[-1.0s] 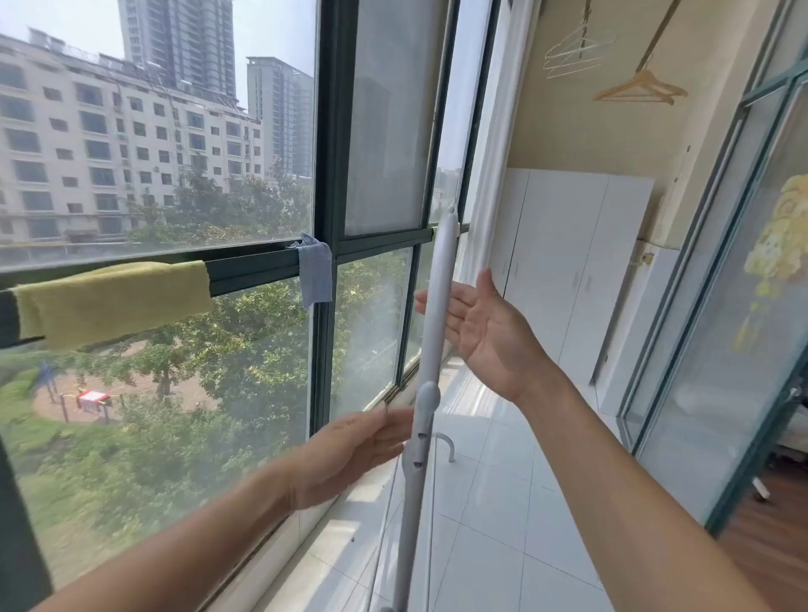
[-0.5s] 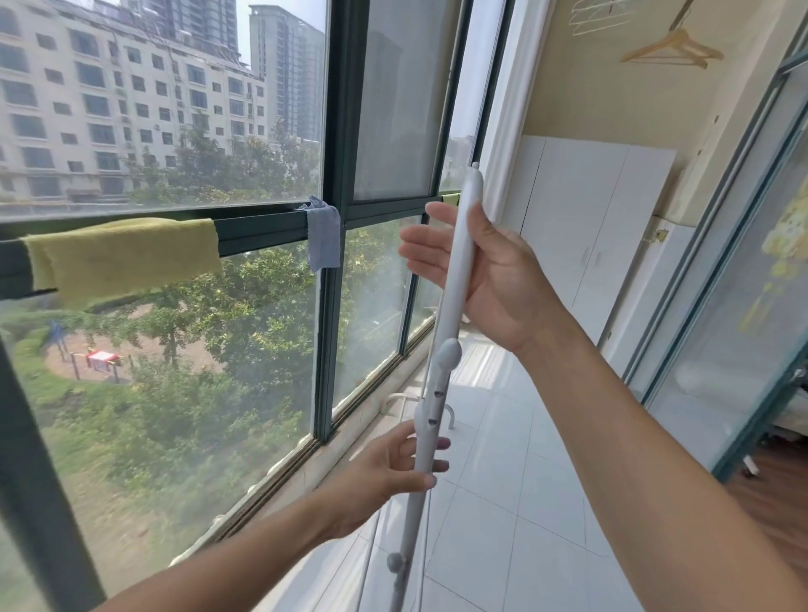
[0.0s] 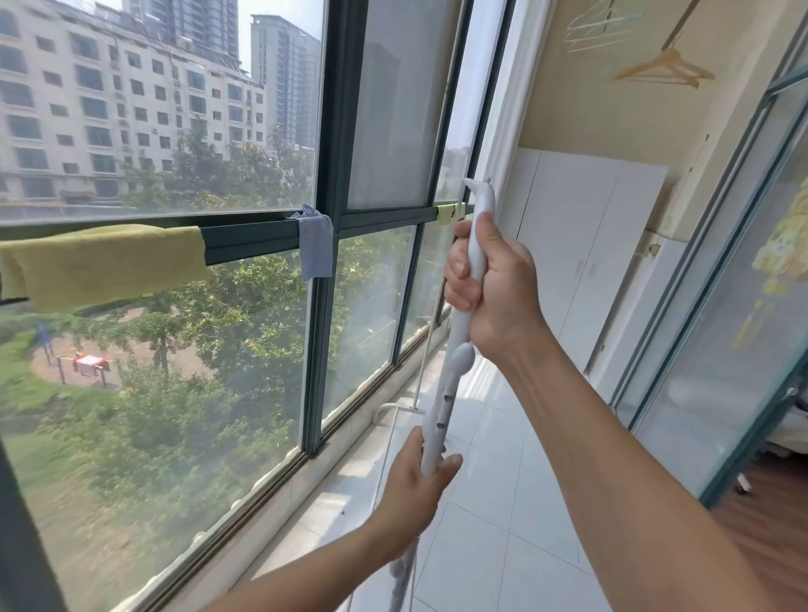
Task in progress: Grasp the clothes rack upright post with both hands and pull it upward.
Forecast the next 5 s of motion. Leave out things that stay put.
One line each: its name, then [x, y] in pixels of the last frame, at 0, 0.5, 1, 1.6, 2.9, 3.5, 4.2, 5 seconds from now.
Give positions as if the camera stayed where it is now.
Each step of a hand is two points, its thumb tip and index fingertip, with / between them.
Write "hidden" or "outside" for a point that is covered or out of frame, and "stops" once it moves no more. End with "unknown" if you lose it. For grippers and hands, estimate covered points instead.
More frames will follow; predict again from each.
white metal clothes rack: [441, 416] [460, 372] [446, 321] [480, 295] [554, 266] [567, 257] [557, 248] [555, 250]
left hand: [461, 454]/[438, 462] [472, 409]/[458, 410] [455, 356]/[446, 354] [485, 324]/[477, 322] [555, 284]/[552, 280] [567, 273]/[566, 269] [557, 262]/[555, 261] [560, 262]/[555, 262]
right hand: [478, 214]/[454, 234] [494, 207]/[477, 223] [469, 198]/[458, 209] [503, 199]/[494, 208] [566, 208]/[562, 215] [577, 208]/[574, 214] [566, 205]/[564, 211] [568, 208]/[566, 211]

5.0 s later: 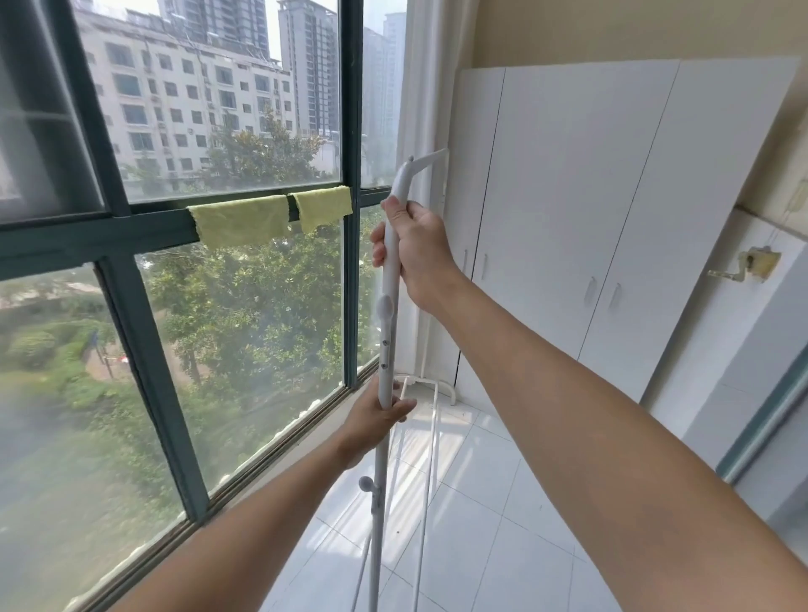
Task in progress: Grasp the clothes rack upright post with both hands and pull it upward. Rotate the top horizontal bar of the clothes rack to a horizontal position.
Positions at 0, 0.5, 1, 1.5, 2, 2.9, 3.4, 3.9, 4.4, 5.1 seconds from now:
white metal clothes rack: [386, 360] [369, 367] [365, 410] [365, 410] [365, 410] [334, 384] [241, 359] [168, 344] [120, 322] [104, 320]
left hand: [414, 399]/[403, 390] [399, 412]/[386, 406] [380, 451]/[350, 417] [373, 444]/[346, 412] [378, 451]/[362, 413] [344, 422]/[338, 412] [250, 395]/[246, 385] [180, 378]/[177, 367] [136, 356]/[132, 346] [124, 351]/[118, 341]
right hand: [388, 199]/[378, 214] [370, 225]/[354, 232] [501, 372]/[488, 367] [430, 330]/[415, 329] [381, 301]/[359, 296] [329, 279]/[317, 279] [221, 258]/[217, 254] [135, 242]/[128, 240] [83, 229]/[75, 227] [61, 231]/[58, 227]

